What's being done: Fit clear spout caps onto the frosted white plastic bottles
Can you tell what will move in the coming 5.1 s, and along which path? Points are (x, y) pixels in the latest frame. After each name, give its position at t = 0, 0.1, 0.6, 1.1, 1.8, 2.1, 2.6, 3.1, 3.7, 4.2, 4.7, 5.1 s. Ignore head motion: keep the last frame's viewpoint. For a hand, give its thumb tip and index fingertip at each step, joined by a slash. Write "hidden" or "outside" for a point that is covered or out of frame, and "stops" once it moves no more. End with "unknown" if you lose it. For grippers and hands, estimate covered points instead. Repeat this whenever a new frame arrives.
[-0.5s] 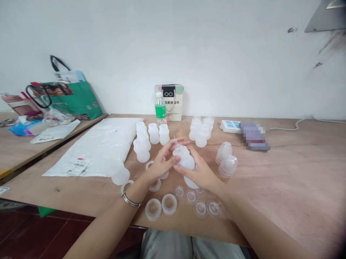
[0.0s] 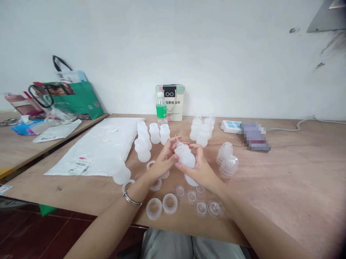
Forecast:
left hand: (178, 155)/(183, 138) (180, 154)/(182, 137) (183, 153)/(180, 149) (184, 157)/(184, 150) (178, 151)/(179, 153) (177, 150)/(180, 150) (179, 150)/(178, 151) (185, 157)/(184, 147) (183, 156)/(182, 146) (181, 151)/(180, 149) (185, 157)/(183, 145) (183, 157)/(181, 141)
right hand: (176, 164)/(187, 149) (177, 164)/(187, 149) (179, 160)/(189, 148) (178, 163)/(187, 150) (178, 165)/(178, 152) (179, 163)/(179, 150) (179, 162)/(179, 153) (180, 163)/(183, 151) (178, 164)/(183, 152) stops

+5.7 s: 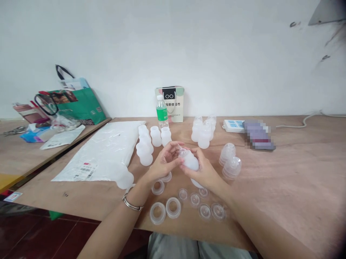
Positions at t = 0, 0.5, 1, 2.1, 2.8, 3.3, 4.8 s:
frosted white bottle with spout: (191, 163) (196, 172) (205, 162) (191, 169) (180, 164) (180, 170) (179, 174)
clear dome cap: (229, 150) (229, 150) (229, 150) (229, 150) (227, 147) (193, 150) (186, 158)
left hand: (184, 160)/(185, 146) (174, 151)/(177, 140) (177, 149)/(180, 148) (185, 156)/(190, 149) (185, 155)/(183, 149) (190, 166)/(188, 159) (193, 182)/(188, 149)
right hand: (180, 166)/(186, 154) (190, 152)/(184, 155) (206, 140)/(198, 146) (183, 160)/(189, 155) (225, 139)/(231, 136) (197, 150)/(195, 140) (184, 163)/(184, 141)

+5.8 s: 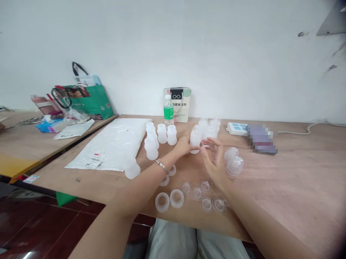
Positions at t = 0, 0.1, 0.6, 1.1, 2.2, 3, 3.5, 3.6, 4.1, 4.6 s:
translucent screw collar ring: (171, 170) (171, 170) (171, 170) (174, 169) (190, 153) (197, 151) (195, 151) (197, 151) (196, 153) (196, 150)
clear spout insert: (186, 187) (186, 187) (186, 187) (184, 186) (196, 153) (193, 151) (190, 150) stops
left hand: (200, 148)/(195, 140) (201, 145)/(196, 139) (184, 159)/(181, 154) (174, 169)/(175, 168) (191, 157)/(192, 145) (192, 158)/(193, 150) (190, 153)/(189, 151) (189, 152)/(189, 151) (187, 151)/(187, 152) (186, 151)/(186, 152)
right hand: (202, 149)/(208, 139) (203, 149)/(207, 140) (190, 159)/(191, 160) (187, 189)/(187, 186) (194, 157)/(196, 151) (196, 154)/(201, 149) (190, 158)/(194, 145) (191, 157)/(195, 146) (191, 159)/(194, 149) (191, 155)/(195, 145)

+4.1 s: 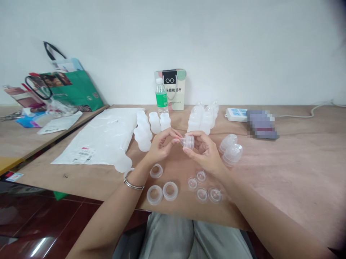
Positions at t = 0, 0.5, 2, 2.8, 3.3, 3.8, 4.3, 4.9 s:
translucent screw collar ring: (189, 142) (189, 139) (190, 141) (184, 140) (182, 141) (181, 140) (186, 139) (185, 139)
clear spout insert: (183, 140) (183, 138) (187, 136) stops
frosted white bottle: (122, 162) (122, 162) (111, 148) (178, 158) (175, 163) (174, 157) (178, 154) (180, 151)
left hand: (179, 140)/(179, 141) (178, 141)/(178, 142) (118, 152)/(104, 149) (178, 165)/(186, 155) (174, 162)/(182, 166) (183, 160)/(186, 148) (187, 160)/(188, 149) (186, 159)/(189, 146)
right hand: (183, 149)/(187, 138) (183, 144)/(189, 134) (187, 141)/(188, 134) (188, 145)/(188, 137) (188, 147)/(183, 140) (184, 143)/(186, 138) (184, 143)/(192, 138) (182, 147)/(185, 135)

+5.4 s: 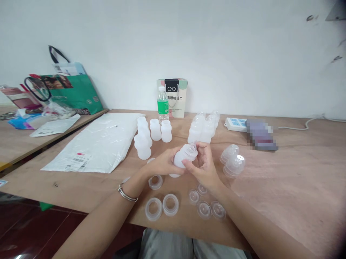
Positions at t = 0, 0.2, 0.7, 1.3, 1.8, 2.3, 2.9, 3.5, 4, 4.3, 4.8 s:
clear dome cap: (231, 153) (231, 153) (231, 153) (231, 153) (231, 153) (231, 153) (231, 153) (231, 148) (231, 145) (210, 140) (200, 146)
left hand: (187, 172)/(193, 154) (190, 170)/(192, 154) (189, 171)/(192, 156) (187, 172)/(194, 155) (190, 169)/(192, 149) (190, 170)/(192, 154) (191, 170)/(192, 153) (191, 166)/(189, 149) (191, 167)/(188, 149) (192, 172)/(190, 154) (193, 175)/(193, 155)
right hand: (183, 160)/(193, 147) (187, 157)/(194, 147) (186, 158)/(194, 146) (184, 163)/(197, 145) (191, 159)/(199, 142) (191, 159)/(202, 141) (189, 157)/(199, 138) (211, 143)/(222, 128) (231, 140)/(232, 134) (219, 137)/(228, 126) (203, 152)/(208, 141)

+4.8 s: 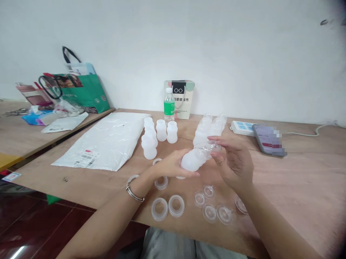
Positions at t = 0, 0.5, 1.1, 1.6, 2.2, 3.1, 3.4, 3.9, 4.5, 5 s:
translucent screw collar ring: (199, 155) (199, 157) (198, 154) (214, 136) (214, 136) (216, 136) (216, 136) (216, 136) (216, 136) hidden
frosted white bottle: (191, 161) (191, 163) (192, 160) (211, 144) (211, 143) (217, 142) stops
clear dome cap: (211, 149) (203, 153) (200, 152) (216, 131) (216, 130) (217, 131) (217, 131) (217, 131) (217, 131) hidden
translucent screw collar ring: (158, 163) (158, 163) (158, 163) (158, 163) (158, 163) (158, 163) (159, 164) (167, 161) (194, 151) (212, 110)
clear spout insert: (209, 191) (209, 191) (209, 191) (209, 191) (209, 191) (209, 189) (202, 182) (201, 161) (209, 149) (225, 107)
left hand: (200, 177)/(200, 157) (195, 178)/(199, 161) (198, 173)/(202, 153) (200, 163)/(197, 144) (195, 157)/(196, 144) (157, 132)/(150, 126) (160, 166)/(165, 161) (167, 161)/(165, 161) (194, 161)/(196, 141) (213, 130)/(210, 102)
right hand: (212, 155)/(219, 144) (191, 169)/(209, 149) (192, 163)/(203, 145) (209, 139)/(220, 124) (207, 143)/(224, 123) (213, 195)/(211, 187) (206, 186)/(208, 183) (196, 165)/(201, 158) (205, 155)/(210, 146) (224, 117)/(223, 98)

